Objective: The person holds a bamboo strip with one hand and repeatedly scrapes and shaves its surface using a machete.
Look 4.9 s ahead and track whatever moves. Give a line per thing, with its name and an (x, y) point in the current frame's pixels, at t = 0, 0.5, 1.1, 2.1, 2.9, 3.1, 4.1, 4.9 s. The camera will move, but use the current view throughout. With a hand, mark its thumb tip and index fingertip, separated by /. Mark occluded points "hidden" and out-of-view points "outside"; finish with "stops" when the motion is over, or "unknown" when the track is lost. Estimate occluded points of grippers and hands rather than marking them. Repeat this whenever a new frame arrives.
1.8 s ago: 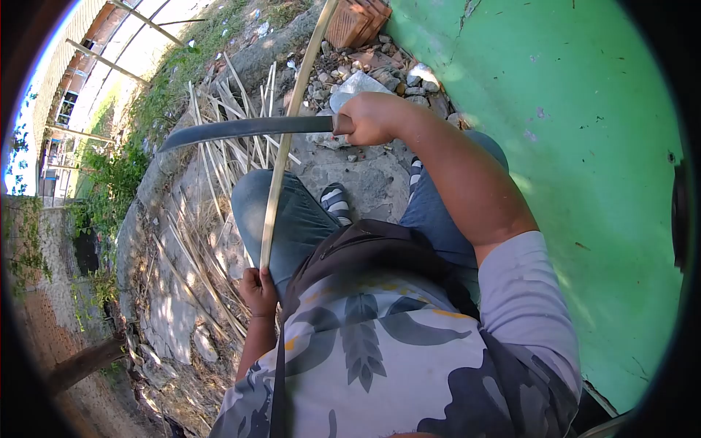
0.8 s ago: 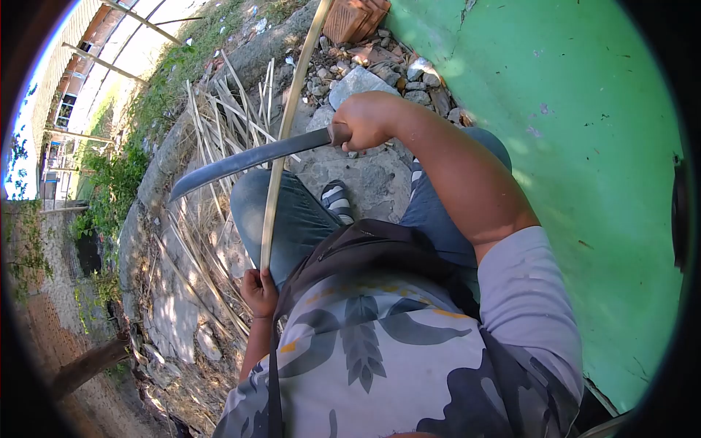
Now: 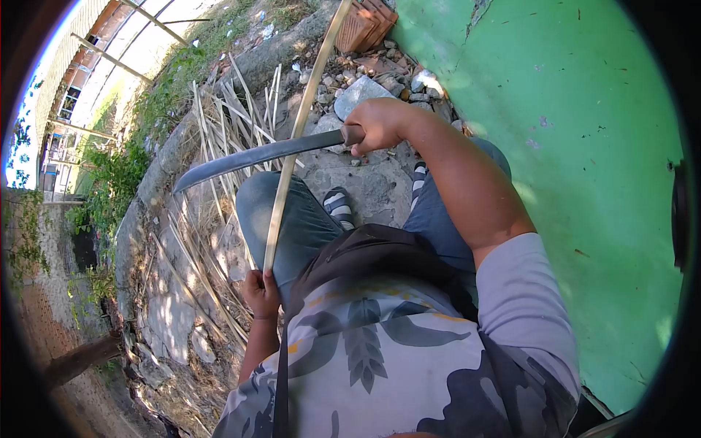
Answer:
machete with wooden handle: (274, 150) (288, 82) (293, 92) (285, 125) (276, 137) (291, 97) (284, 96) (281, 95)
right hand: (358, 156)/(357, 140) (360, 129)/(361, 118) (367, 130)/(361, 120) (368, 136)/(364, 123) (364, 141)/(357, 131) (368, 129)/(369, 118) (365, 132)/(365, 121) (363, 129)/(363, 120)

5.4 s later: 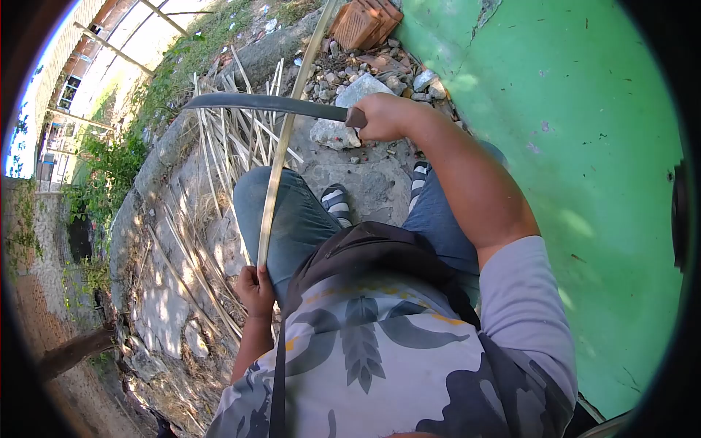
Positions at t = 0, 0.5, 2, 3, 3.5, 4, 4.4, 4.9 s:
machete with wooden handle: (283, 105) (289, 97) (313, 89) (258, 164) (260, 131) (286, 81) (266, 134) (261, 126)
long pale bamboo strip: (286, 134) (287, 127) (303, 132) (299, 146) (301, 140) (305, 144) (306, 141) (309, 131)
right hand: (365, 135)/(359, 126) (366, 129)/(361, 119) (381, 102)/(389, 89) (334, 157)/(348, 137) (330, 140)/(349, 122) (343, 104)/(363, 95) (331, 133)/(349, 116) (330, 136)/(350, 120)

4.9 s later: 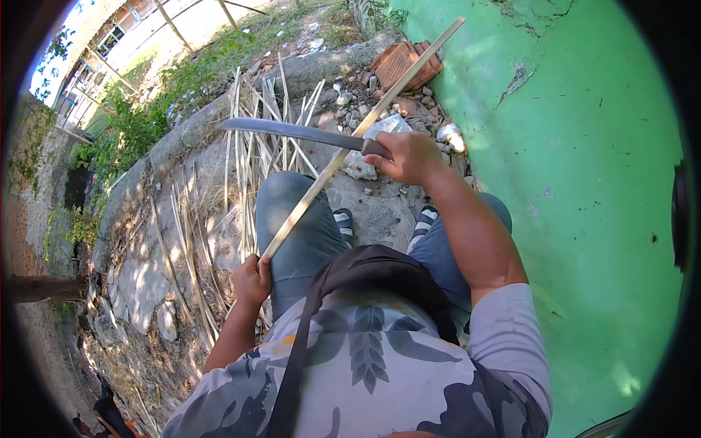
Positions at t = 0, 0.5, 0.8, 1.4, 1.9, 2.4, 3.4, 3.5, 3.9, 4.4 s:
machete with wooden handle: (310, 134) (335, 109) (303, 154) (317, 126) (329, 118) (330, 113) (324, 126) (323, 125) (321, 134) (329, 117)
long pale bamboo strip: (343, 152) (351, 152) (353, 143) (357, 143) (354, 151) stops
right hand: (368, 160)/(386, 151) (382, 139)/(402, 137) (367, 167)/(385, 151) (374, 155)/(393, 144) (380, 145)/(399, 138) (383, 142)/(402, 135) (379, 150)/(401, 142) (379, 150)/(402, 142) (378, 154)/(396, 143) (385, 146)/(406, 139)

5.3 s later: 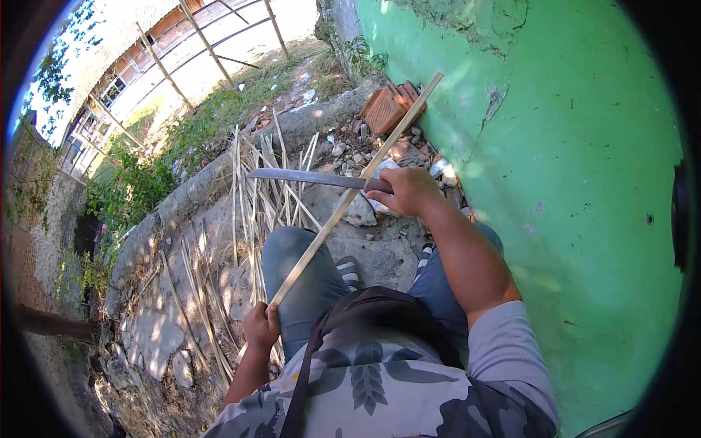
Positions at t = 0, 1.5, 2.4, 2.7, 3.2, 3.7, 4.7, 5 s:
machete with wooden handle: (322, 178) (319, 180) (332, 167) (317, 185) stops

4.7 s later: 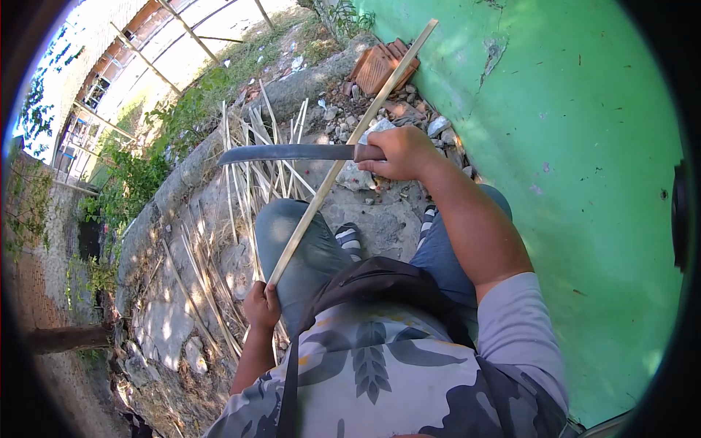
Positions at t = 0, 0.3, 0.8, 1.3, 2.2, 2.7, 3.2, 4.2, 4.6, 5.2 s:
machete with wooden handle: (303, 152) (304, 152) (310, 136) (298, 159) (304, 139) (316, 116) (309, 126) (319, 111) (281, 214) (296, 170)
long pale bamboo strip: (337, 166) (338, 165) (336, 172) (335, 172) (334, 188) (335, 187) (333, 186) (337, 171) (340, 161) (341, 165)
right hand: (365, 167)/(382, 152) (363, 165)/(382, 154) (360, 157)/(379, 149) (354, 172)/(372, 157) (357, 162)/(380, 151) (363, 146)/(387, 140) (359, 153)/(382, 143) (363, 153)/(385, 143) (355, 195)/(356, 182) (369, 185)/(375, 174)

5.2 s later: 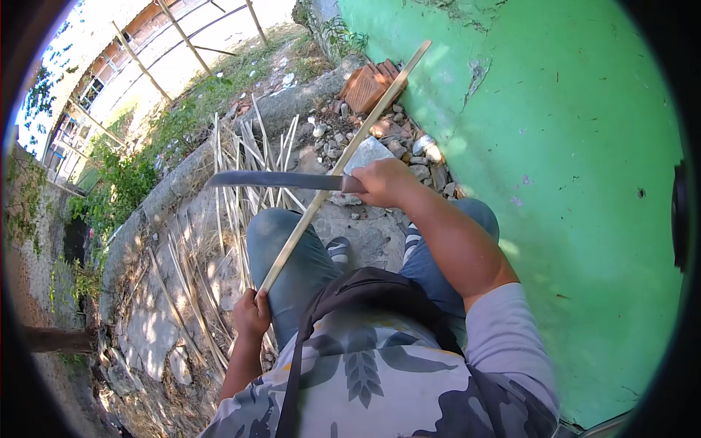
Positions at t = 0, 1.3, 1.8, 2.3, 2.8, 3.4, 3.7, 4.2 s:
machete with wooden handle: (290, 180) (337, 113) (298, 156) (339, 94) (309, 149) (293, 185) (338, 106) (289, 183)
right hand: (358, 195)/(364, 186) (376, 163)/(383, 156) (368, 177)/(371, 167) (376, 154)/(384, 145) (375, 173)/(378, 163) (364, 195)/(367, 183) (377, 159)/(382, 147) (359, 190)/(366, 178)

